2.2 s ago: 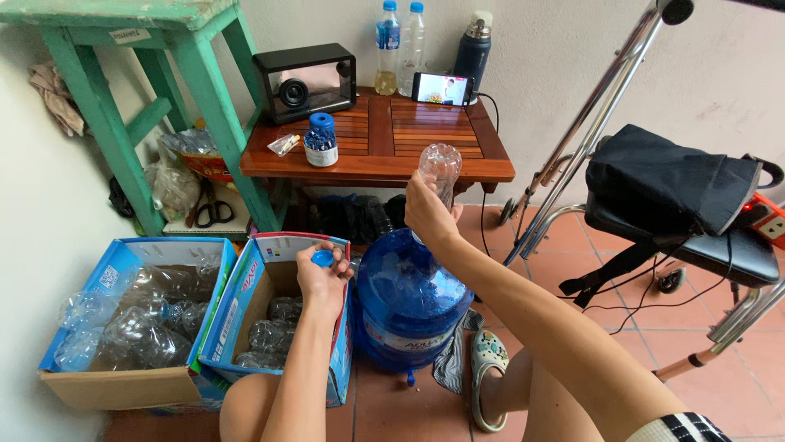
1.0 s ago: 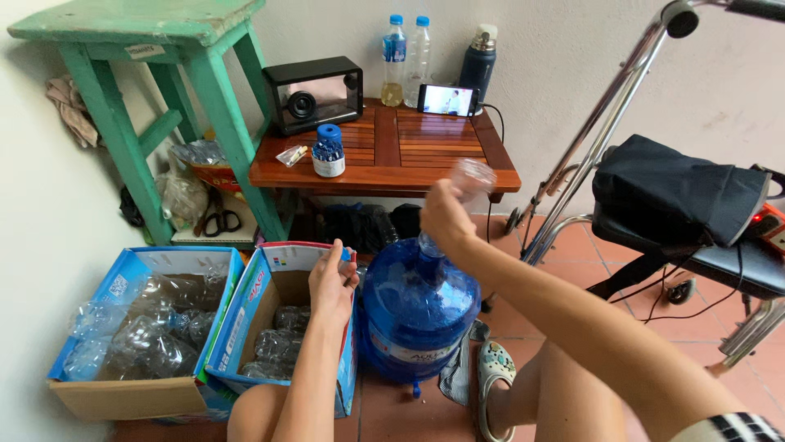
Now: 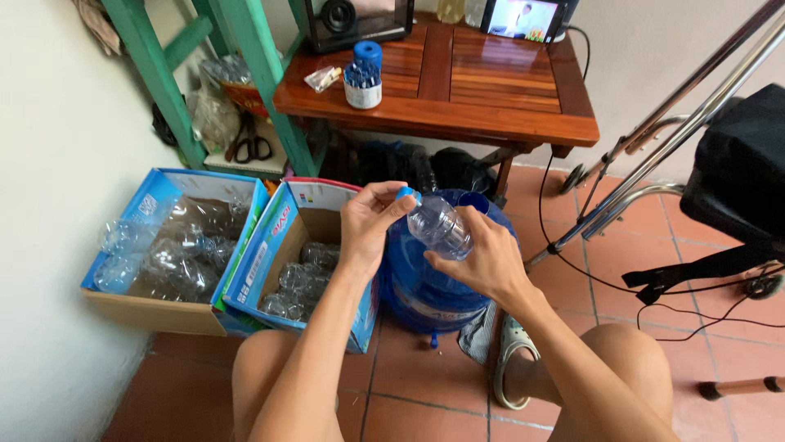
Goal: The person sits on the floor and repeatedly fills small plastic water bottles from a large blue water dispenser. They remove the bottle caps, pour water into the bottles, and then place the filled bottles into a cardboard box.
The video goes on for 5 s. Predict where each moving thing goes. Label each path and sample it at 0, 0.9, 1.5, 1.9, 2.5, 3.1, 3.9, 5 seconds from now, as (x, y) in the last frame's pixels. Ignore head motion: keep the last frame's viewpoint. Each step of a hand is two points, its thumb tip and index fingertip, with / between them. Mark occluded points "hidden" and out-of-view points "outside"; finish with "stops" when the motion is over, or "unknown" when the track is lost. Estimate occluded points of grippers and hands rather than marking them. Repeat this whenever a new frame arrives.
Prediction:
clear plastic bottle: (446, 233) (426, 271) (257, 184) (162, 157) (167, 187) stops
blue bottle cap: (408, 198) (373, 197) (179, 212) hidden hidden hidden hidden hidden
clear water bottle with blue cap: hidden hidden hidden hidden hidden hidden (332, 278) (436, 215)
left hand: (419, 200)/(406, 182) (363, 196)/(369, 175) (116, 243)/(117, 238) (69, 268)/(91, 256) (77, 259)/(96, 249) (128, 232)/(148, 220) (199, 236)/(215, 226) (430, 237)/(434, 181)
right hand: (429, 257)/(450, 216) (435, 257)/(382, 276) (255, 190)/(284, 152) (150, 174)/(135, 122) (147, 197)/(129, 155) (260, 213)/(272, 215) (347, 295)/(361, 291) (469, 200)/(452, 207)

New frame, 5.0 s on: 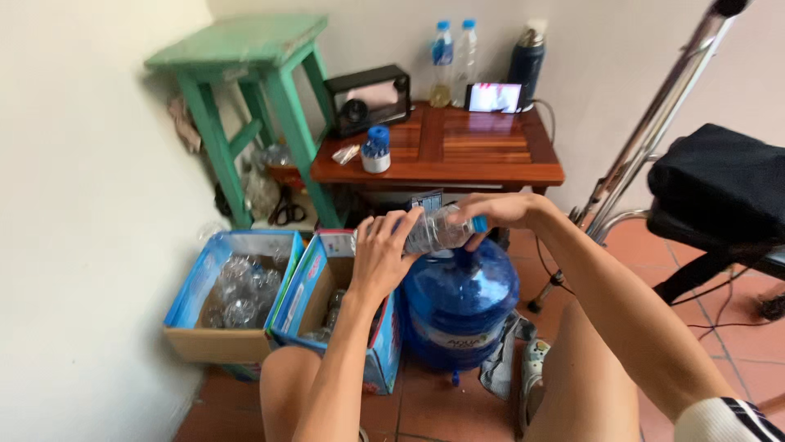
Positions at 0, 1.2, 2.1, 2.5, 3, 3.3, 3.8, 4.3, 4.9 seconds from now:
clear water bottle with blue cap: (423, 232) (456, 116) (454, 128) stops
blue plastic bottle label: (426, 205) (548, 174) (438, 224) (412, 226) (429, 210) (434, 211) (427, 205) stops
left hand: (423, 253)/(421, 210) (480, 131)/(443, 113) (443, 227)/(439, 230) (430, 234)/(412, 223) (432, 231)/(437, 221) (449, 238)/(442, 219) (447, 240)/(439, 220) stops
right hand: (445, 219)/(437, 230) (551, 180)/(553, 187) (448, 238)/(451, 226) (451, 248)/(458, 231) (459, 251)/(452, 238) (462, 242)/(460, 240) (461, 238)/(461, 219) (461, 242)/(457, 236) (457, 243)/(452, 238)

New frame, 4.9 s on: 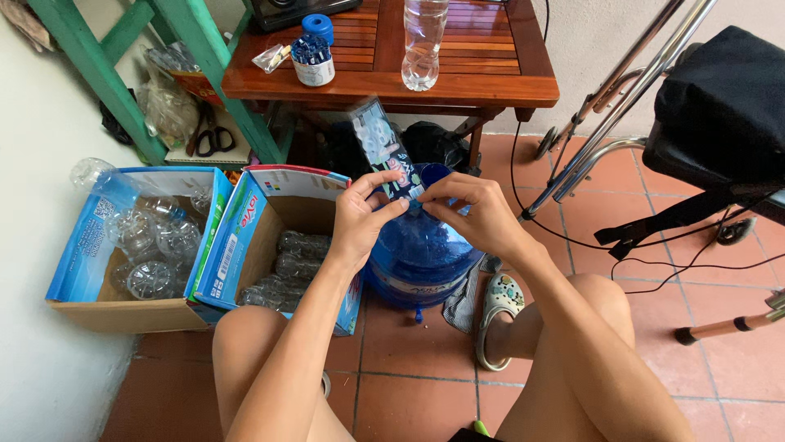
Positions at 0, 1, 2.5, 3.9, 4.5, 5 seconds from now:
blue plastic bottle label: (385, 151) (388, 154) (403, 180) (393, 177) (395, 178) (388, 168)
left hand: (411, 202)/(400, 173) (417, 201)/(403, 167) (408, 195)/(404, 198) (410, 195)/(401, 190) stops
right hand: (427, 202)/(420, 197) (423, 198)/(418, 194) (422, 198)/(419, 184) (423, 191)/(419, 187) (425, 188)/(422, 180) (398, 212)/(407, 168)

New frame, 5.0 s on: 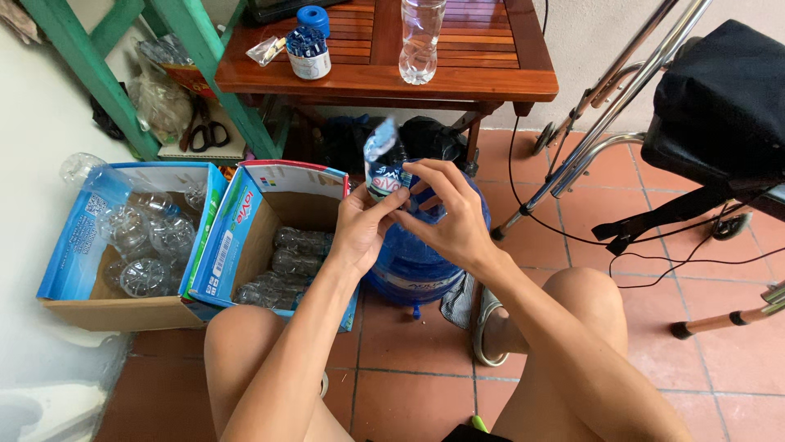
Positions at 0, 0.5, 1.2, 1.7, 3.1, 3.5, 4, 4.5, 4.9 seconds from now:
blue plastic bottle label: (385, 162) (371, 167) (373, 163) (375, 162) (401, 178) (395, 177) (379, 173) (384, 178) (385, 177)
left hand: (405, 190)/(396, 186) (407, 187)/(394, 185) (404, 187)/(401, 189) (418, 189)/(408, 182) (423, 191)/(411, 194) (423, 196)/(406, 177) (405, 185)/(400, 180) (414, 184)/(414, 190) (414, 183)/(414, 189)
right hand: (395, 207)/(404, 162) (402, 214)/(413, 153) (399, 208)/(411, 150) (405, 206)/(414, 151) (408, 212)/(417, 147) (415, 214)/(416, 144) (407, 204)/(419, 145) stops

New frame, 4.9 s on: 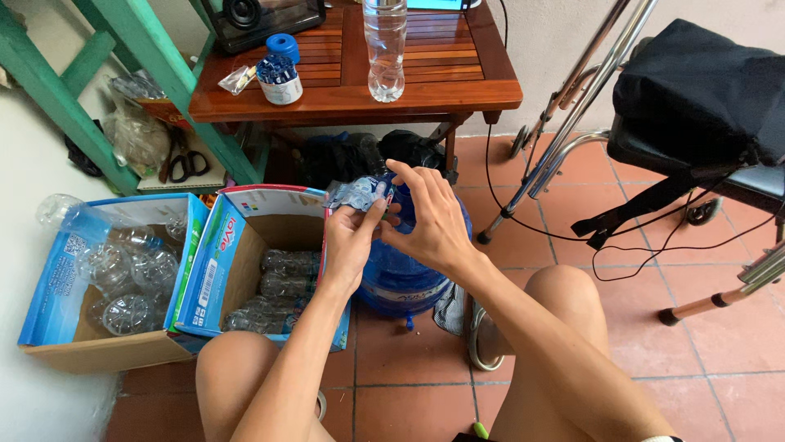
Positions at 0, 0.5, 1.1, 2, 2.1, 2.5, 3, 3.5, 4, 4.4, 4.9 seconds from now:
blue plastic bottle label: (361, 194) (356, 192) (364, 185) (364, 186) (364, 186) (368, 191) (373, 191) (377, 191) (381, 194) (386, 200) (392, 196)
right hand: (387, 219)/(389, 161) (398, 220)/(393, 161) (403, 215)/(400, 157) (399, 217)/(395, 159) (397, 215)/(396, 156) (399, 215)/(396, 158) (398, 216)/(398, 156) (397, 215)/(397, 155) (396, 218)/(396, 156) (401, 219)/(395, 160) (401, 214)/(395, 157)

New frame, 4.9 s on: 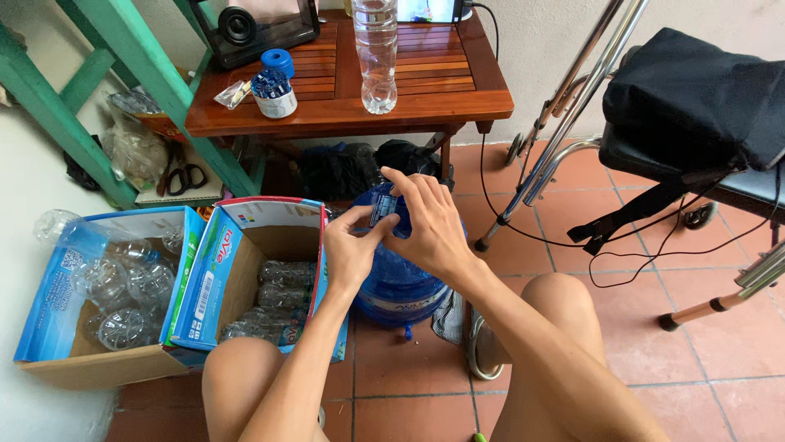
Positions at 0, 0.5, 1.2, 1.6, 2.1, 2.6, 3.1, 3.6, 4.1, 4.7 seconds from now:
clear water bottle with blue cap: (377, 43) (377, 43) (377, 43) (377, 43) (377, 43) (377, 43) (377, 43) (384, 157) (448, 213) (481, 182)
blue plastic bottle label: (384, 206) (386, 201) (369, 194) (321, 134) (272, 83) (263, 83) hidden hidden hidden hidden
left hand: (395, 215)/(388, 212) (383, 209)/(390, 209) (364, 201)/(380, 207) (308, 161)/(306, 151) (255, 159)/(260, 153) (244, 156)/(253, 153) (248, 163)/(257, 159) (310, 164)/(313, 155) (447, 130)/(469, 109) (520, 120)/(499, 110)
right hand: (394, 224)/(386, 168) (386, 225)/(385, 168) (367, 203)/(365, 182) (322, 130)/(325, 121) (273, 85)/(272, 77) (268, 96)/(266, 83) (342, 59)/(410, 20) (375, 194)/(366, 165) (434, 252)/(423, 237) (447, 218)/(451, 186)

